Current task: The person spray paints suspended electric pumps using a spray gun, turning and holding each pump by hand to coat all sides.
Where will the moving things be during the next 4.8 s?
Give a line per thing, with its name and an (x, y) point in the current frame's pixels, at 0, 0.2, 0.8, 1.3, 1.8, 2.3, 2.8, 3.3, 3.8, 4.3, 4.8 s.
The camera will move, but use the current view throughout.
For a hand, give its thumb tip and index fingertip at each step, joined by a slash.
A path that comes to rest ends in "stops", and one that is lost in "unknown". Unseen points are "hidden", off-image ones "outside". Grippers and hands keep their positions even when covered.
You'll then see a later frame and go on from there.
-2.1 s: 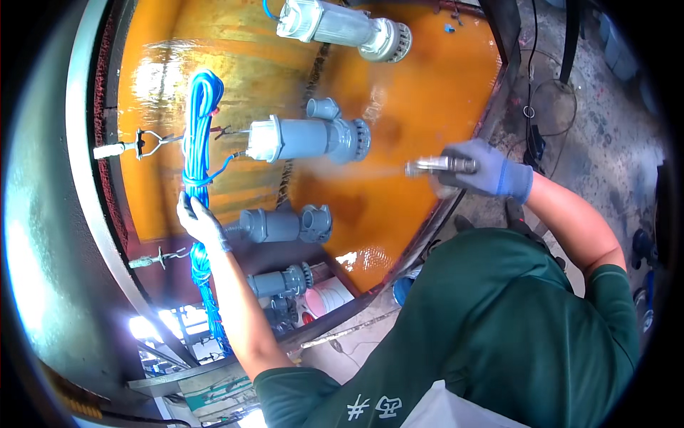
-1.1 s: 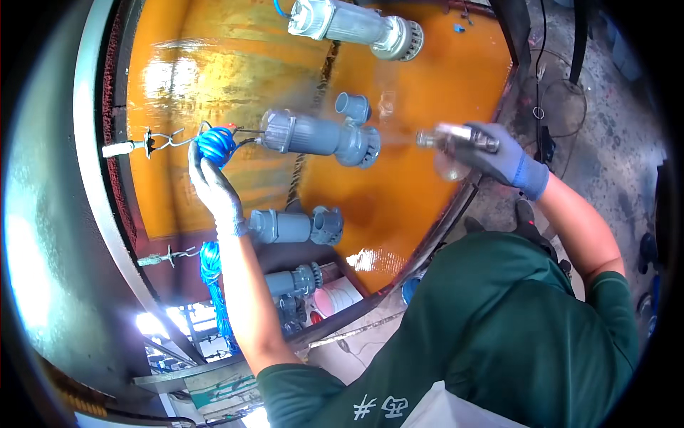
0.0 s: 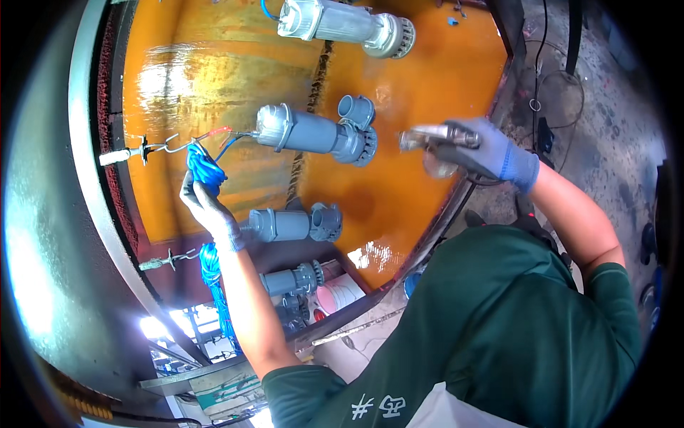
metal spray gun: (437, 139) (437, 149) (445, 139) (456, 162) (464, 130) (464, 117) (451, 129) (437, 98) (381, 83) (370, 60) (291, 23)
gray pump with blue cable: (315, 134) (316, 134) (319, 127) (324, 126) (328, 125) (327, 122) (318, 126) (273, 164) (258, 179) stops
left hand: (195, 182)/(194, 173) (196, 186)/(194, 177) (198, 188)/(196, 184) (194, 201)/(193, 196) (195, 195)/(193, 195) (197, 191)/(195, 193) (195, 186)/(194, 190) (204, 183)/(197, 184) (242, 193)/(223, 192) (426, 276)/(427, 274) (427, 274)/(427, 273)
right hand: (439, 150)/(436, 141) (439, 153)/(440, 148) (446, 160)/(450, 154) (461, 171)/(462, 159) (465, 151)/(463, 140) (460, 130)/(457, 128) (455, 135)/(450, 128) (450, 116)/(449, 100) (399, 98)/(371, 58) (381, 76)/(370, 58) (316, 38)/(302, 22)

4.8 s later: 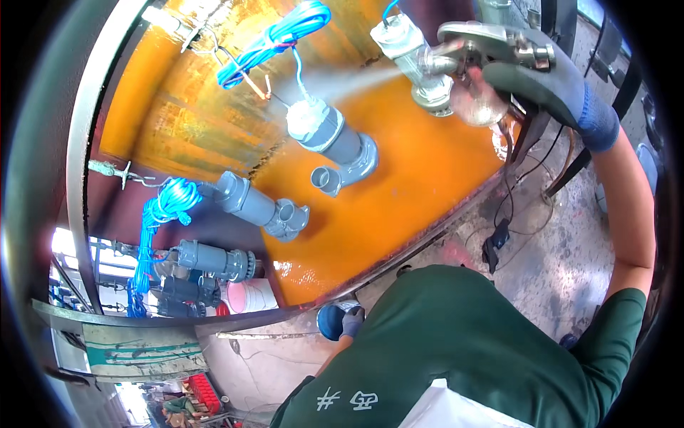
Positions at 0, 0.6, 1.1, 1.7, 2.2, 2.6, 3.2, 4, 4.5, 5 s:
metal spray gun: (479, 59) (492, 98) (473, 66) (429, 49) (417, 44) (430, 54) (420, 89) (447, 43) (445, 27) (396, 12)
gray pump with blue cable: (335, 142) (329, 135) (329, 141) (318, 147) (320, 140) (322, 138) (308, 148) (322, 134) stops
left hand: (360, 308)/(359, 308) (285, 42)/(273, 20) (278, 54)/(279, 48) (216, 117)/(232, 96) (199, 126)/(211, 115) (195, 121)/(203, 113) (207, 88)/(205, 80) (238, 116)/(237, 104) (219, 126)/(206, 117) (209, 126)/(200, 115)
right hand: (493, 85)/(478, 62) (497, 120)/(485, 106) (490, 89)/(472, 72) (439, 78)/(421, 58) (421, 66)/(416, 60) (427, 71)/(427, 71) (430, 113)/(424, 92) (463, 61)/(442, 38) (448, 50)/(434, 38) (390, 13)/outside

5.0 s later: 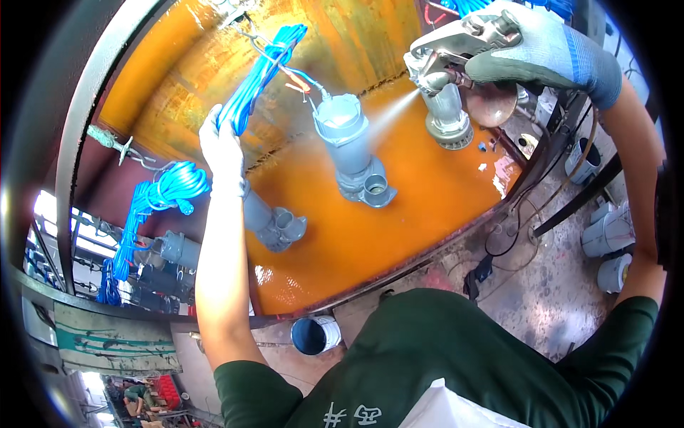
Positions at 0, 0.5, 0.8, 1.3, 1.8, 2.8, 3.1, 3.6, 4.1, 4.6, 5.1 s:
metal spray gun: (468, 56) (488, 54) (503, 131) (494, 210) (452, 256) (497, 204) (484, 232) (478, 209) (466, 226) (479, 218) (454, 227)
left hand: (225, 119)/(217, 106) (218, 118)/(214, 105) (215, 116)/(213, 104) (221, 117)/(217, 107) (237, 123)/(229, 113) (221, 126)/(202, 112) (226, 128)/(209, 113) (227, 136)/(219, 121) (273, 197)/(255, 168) (345, 340)/(344, 337) (351, 348)/(351, 345)
right hand: (468, 57)/(434, 32) (493, 73)/(473, 54) (507, 144)/(498, 126) (495, 218)/(488, 201) (456, 265)/(456, 254) (493, 227)/(495, 214) (492, 243)/(489, 228) (483, 222)/(479, 211) (467, 236)/(462, 222) (474, 229)/(473, 219) (460, 232)/(462, 224)

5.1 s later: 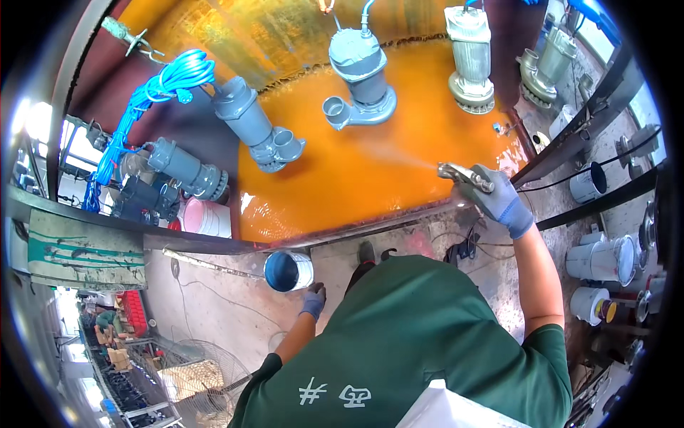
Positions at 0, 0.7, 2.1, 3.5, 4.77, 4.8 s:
metal spray gun: (463, 179) (448, 164) (475, 164) hidden (462, 310) (465, 311)
left hand: (323, 287)/(323, 285) (327, 298)/(329, 297) (310, 303)/(312, 302) (130, 289)/(120, 296) (284, 255)/(286, 252) (293, 258)/(294, 256)
right hand: (468, 186)/(471, 179) (457, 175)/(465, 168) (463, 188)/(474, 171) (421, 247)/(428, 235) (450, 311)/(463, 309) (453, 314)/(466, 311)

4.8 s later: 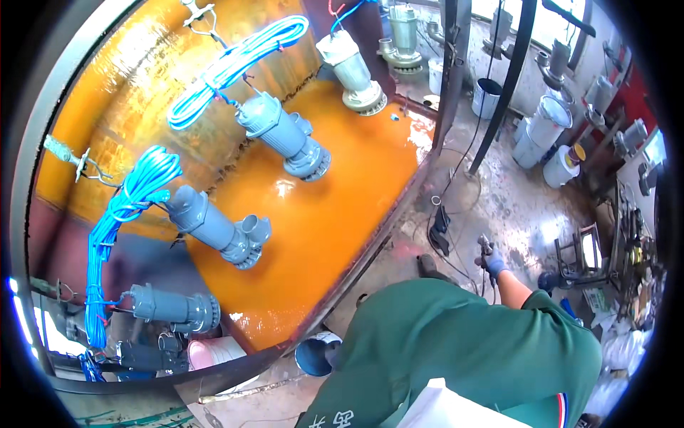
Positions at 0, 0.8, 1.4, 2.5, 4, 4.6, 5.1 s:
metal spray gun: (484, 249) (468, 229) (458, 225) (464, 239) (454, 107) (441, 104) (429, 112)
left hand: (322, 331)/(321, 330) (357, 322)/(359, 326) (368, 336)/(373, 338) (368, 348)/(372, 348) (352, 254)/(344, 249) (332, 56)/(313, 53) (312, 52)/(302, 56)
right hand: (478, 259)/(485, 249) (469, 238)/(470, 231) (456, 232)/(459, 229) (463, 244)/(463, 240) (454, 115)/(456, 114) (440, 110)/(445, 112) (429, 114)/(432, 117)

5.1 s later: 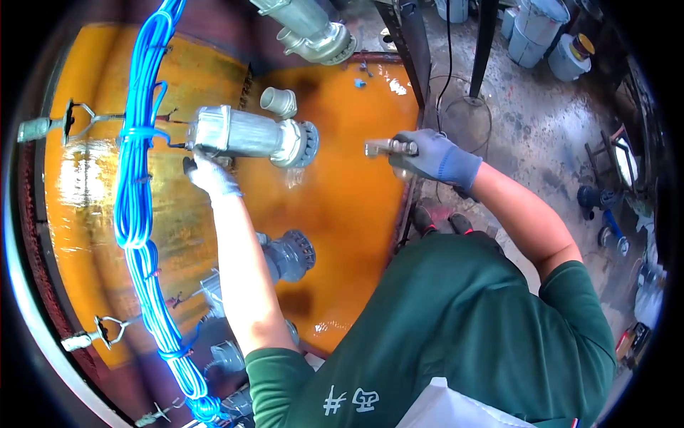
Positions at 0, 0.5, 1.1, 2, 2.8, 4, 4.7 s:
metal spray gun: (391, 150) (392, 158) (409, 173) (401, 165) (407, 170) (440, 186) (434, 185)
silver pump with blue cable: (253, 136) (261, 139) (260, 133) (255, 159) (244, 157) (251, 156) (271, 145)
left hand: (195, 148)/(192, 150) (205, 123)/(195, 133) (193, 118)/(193, 112) (177, 170)/(175, 162) (190, 199)/(186, 189) (215, 154)/(211, 141) (244, 142)/(234, 130)
right hand: (392, 159)/(399, 152) (395, 164)/(401, 160) (409, 187)/(415, 181) (407, 174)/(412, 168) (411, 178)/(413, 171) (444, 194)/(442, 195) (439, 188)/(434, 190)

